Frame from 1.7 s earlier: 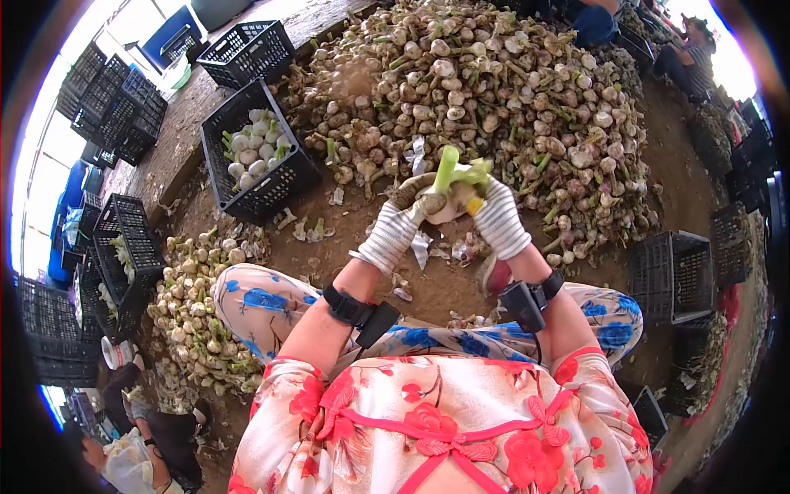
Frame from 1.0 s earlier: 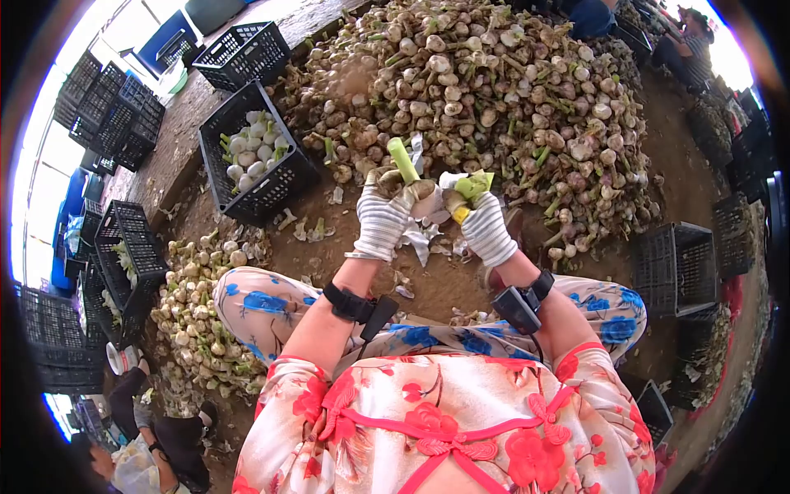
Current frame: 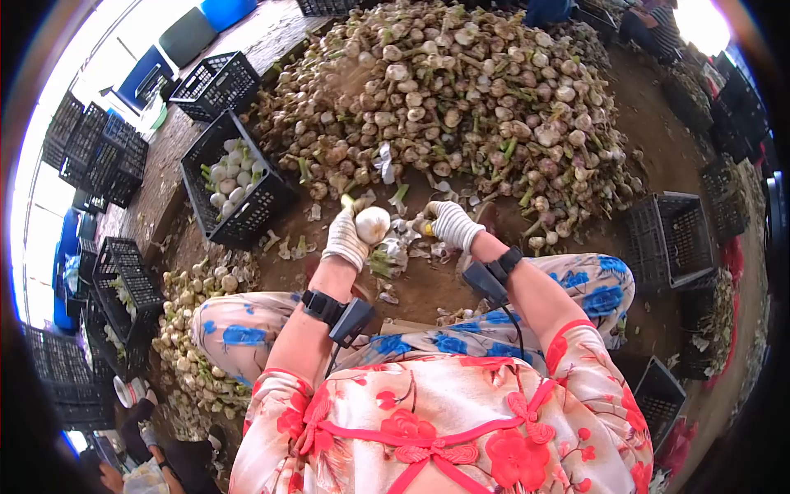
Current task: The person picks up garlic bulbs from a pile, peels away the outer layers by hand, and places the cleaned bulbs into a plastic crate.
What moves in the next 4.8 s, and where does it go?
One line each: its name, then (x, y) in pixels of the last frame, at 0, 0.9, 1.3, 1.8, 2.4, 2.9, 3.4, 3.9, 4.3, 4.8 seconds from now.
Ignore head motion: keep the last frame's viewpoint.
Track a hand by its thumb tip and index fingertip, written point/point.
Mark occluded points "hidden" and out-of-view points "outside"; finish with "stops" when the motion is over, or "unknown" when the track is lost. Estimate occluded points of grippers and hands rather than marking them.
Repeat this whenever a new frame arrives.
garlic bulb with green stalk: hidden hidden (409, 164) (381, 206) (376, 196) (381, 198) (362, 186) (360, 197) (361, 192) (355, 182)
left hand: (358, 197)/(366, 201) (338, 180)/(336, 179) (409, 184)/(390, 159) (355, 180)/(378, 178) (393, 206)/(370, 174) (381, 189)/(385, 189) (370, 194)/(347, 170) (366, 199)/(368, 180) (336, 172)/(361, 167) (333, 154)/(337, 149)
right hand: (421, 224)/(428, 218) (517, 133)/(517, 117) (420, 149)/(410, 158) (380, 191)/(377, 185) (396, 177)/(390, 182) (404, 189)/(397, 186) (396, 190)/(389, 179) (377, 214)/(372, 204) (437, 260)/(432, 250) (394, 183)/(393, 173)

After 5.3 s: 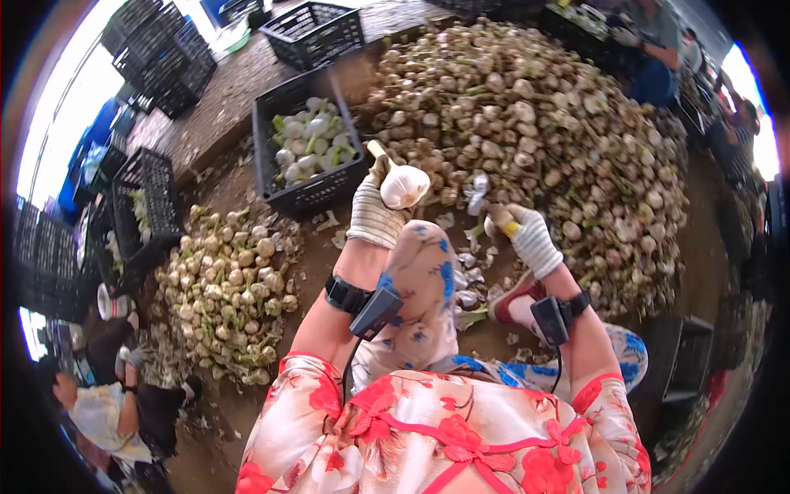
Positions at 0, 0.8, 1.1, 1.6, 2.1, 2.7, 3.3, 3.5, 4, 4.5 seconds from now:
garlic bulb with green stalk: (402, 186) (297, 148) hidden hidden hidden hidden hidden hidden hidden hidden
white garlic bulb with green stalk: hidden (318, 124) (317, 130) (384, 139) (397, 165) (310, 152) (324, 149) stops
large garlic bulb with thick stalk: hidden hidden hidden hidden hidden hidden (429, 163) (411, 154) (487, 187) (538, 269)
left hand: (378, 158)/(389, 162) (319, 141)/(304, 140) (319, 147)/(311, 152) (370, 152)/(371, 155) (381, 168)/(382, 169) (324, 150)/(335, 160) (323, 158)/(325, 162) (360, 145)/(352, 144) (504, 226)/(495, 154) (557, 288)/(548, 246)
right hand: (495, 214)/(493, 226) (481, 238)/(481, 241) (478, 235)/(477, 238) (397, 129)/(403, 122) (413, 153)/(422, 153) (454, 207)/(464, 214) (423, 159)/(434, 154) (427, 142)/(414, 149) (520, 171)/(499, 159) (570, 266)/(556, 255)

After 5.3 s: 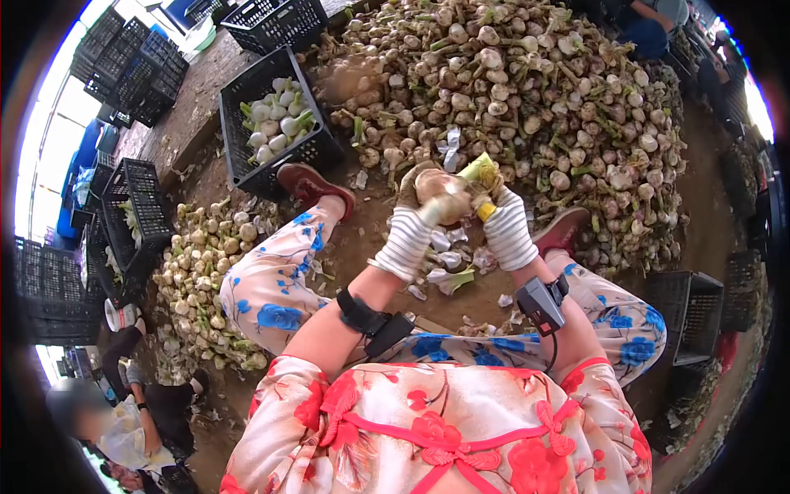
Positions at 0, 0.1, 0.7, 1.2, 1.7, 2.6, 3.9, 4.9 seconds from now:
large garlic bulb with thick stalk: (442, 194) (439, 199) (429, 188) (453, 221) (442, 218) (436, 202) hidden hidden
garlic bulb with short stalk: hidden hidden hidden hidden hidden hidden (559, 179) (455, 194)
left hand: (449, 203)/(437, 175) (425, 177)/(449, 183) (440, 201)/(419, 168) (447, 236)/(463, 196) (439, 226)/(454, 198) (438, 206)/(426, 181) (363, 147)/(361, 151) (444, 184)/(447, 167)
right hand: (472, 192)/(466, 180) (469, 190)/(466, 182) (476, 189)/(468, 177) (480, 220)/(473, 189) (473, 198)/(467, 180) (459, 216)/(460, 207) (555, 187)/(564, 180) (464, 173)/(453, 173)

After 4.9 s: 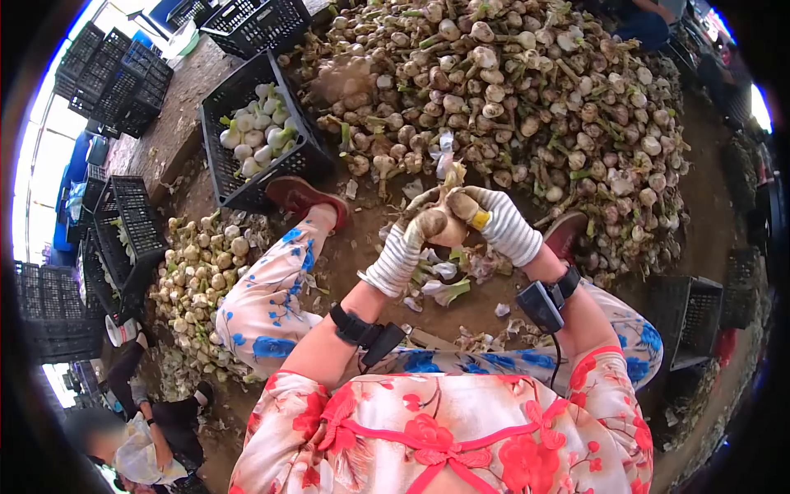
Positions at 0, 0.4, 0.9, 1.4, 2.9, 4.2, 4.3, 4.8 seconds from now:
garlic bulb with short stalk: (447, 225) (454, 232) (441, 218) (429, 199) (402, 200) (403, 222) (405, 219) (388, 216)
left hand: (434, 217)/(438, 192) (419, 206)/(456, 216) (467, 255)/(440, 206) (446, 231)/(414, 197) (365, 187)/(384, 186) (365, 199)/(385, 195) (371, 197)/(388, 194) (355, 198)/(365, 202)
right hand: (456, 204)/(445, 200) (472, 226)/(462, 217) (472, 229)/(465, 218) (470, 227)/(465, 209) (451, 250)/(451, 220) (427, 234)/(418, 237) (439, 217)/(424, 218) (438, 283)/(438, 277)

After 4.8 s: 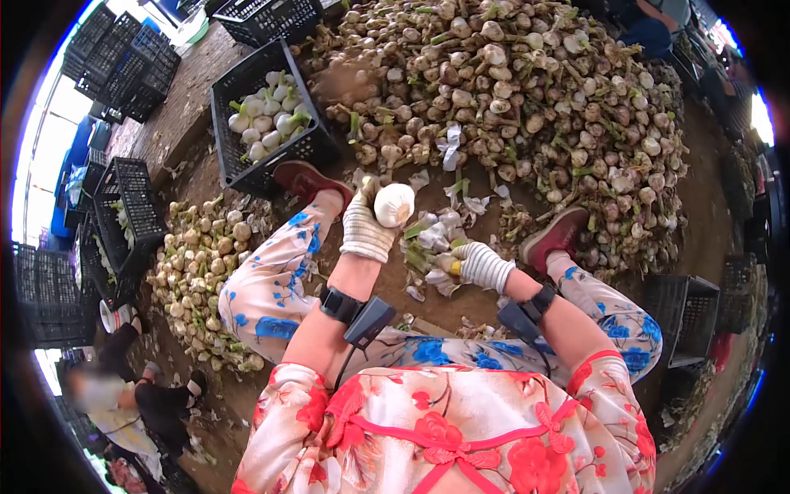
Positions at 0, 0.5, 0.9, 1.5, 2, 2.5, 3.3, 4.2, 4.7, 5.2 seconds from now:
garlic bulb with short stalk: (394, 205) (239, 123) stops
small garlic bulb with thin stalk: hidden hidden hidden (443, 174) (437, 206) (436, 219) (423, 215) (400, 195) (399, 215) hidden
left hand: (368, 178)/(378, 181) (296, 143)/(304, 147) (394, 172)/(400, 177) (462, 196)/(440, 161) (423, 201)/(439, 198) (427, 206)/(439, 209) (430, 213)/(429, 187) (376, 181)/(396, 178) (391, 190)/(403, 192) (384, 203)/(380, 196)
right hand: (446, 267)/(445, 262) (491, 204)/(499, 207) (490, 160)/(497, 165) (463, 162)/(455, 164) (455, 193)/(448, 192) (454, 211)/(447, 208) (447, 211)/(434, 209) (463, 227)/(466, 217) (447, 211)/(445, 211) (414, 173)/(412, 174)

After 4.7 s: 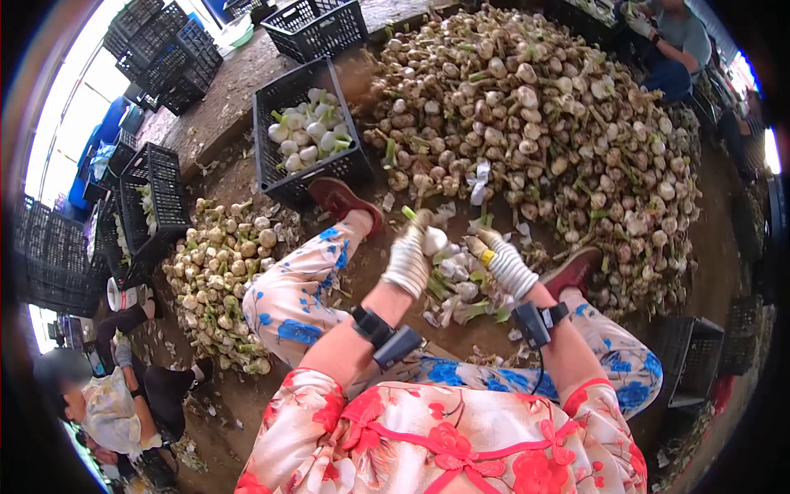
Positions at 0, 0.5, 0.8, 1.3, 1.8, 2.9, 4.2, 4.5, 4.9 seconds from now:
garlic bulb with long green stalk: hidden hidden hidden hidden (468, 214) (467, 248) (433, 229) stops
left hand: (428, 215)/(438, 219) (416, 227)/(412, 221) (413, 223)/(416, 221) (433, 235)/(433, 231) (474, 232)/(457, 198) (461, 236)/(466, 228) (422, 215)/(435, 214) (408, 210)/(418, 205) (408, 207)/(427, 207)
right hand: (475, 241)/(472, 240) (446, 203)/(443, 203) (455, 111)/(447, 116) (533, 198)/(542, 186) (503, 180)/(494, 185) (485, 240)/(477, 234) (474, 243)/(466, 233) (477, 261)/(481, 253) (444, 251)/(442, 241)

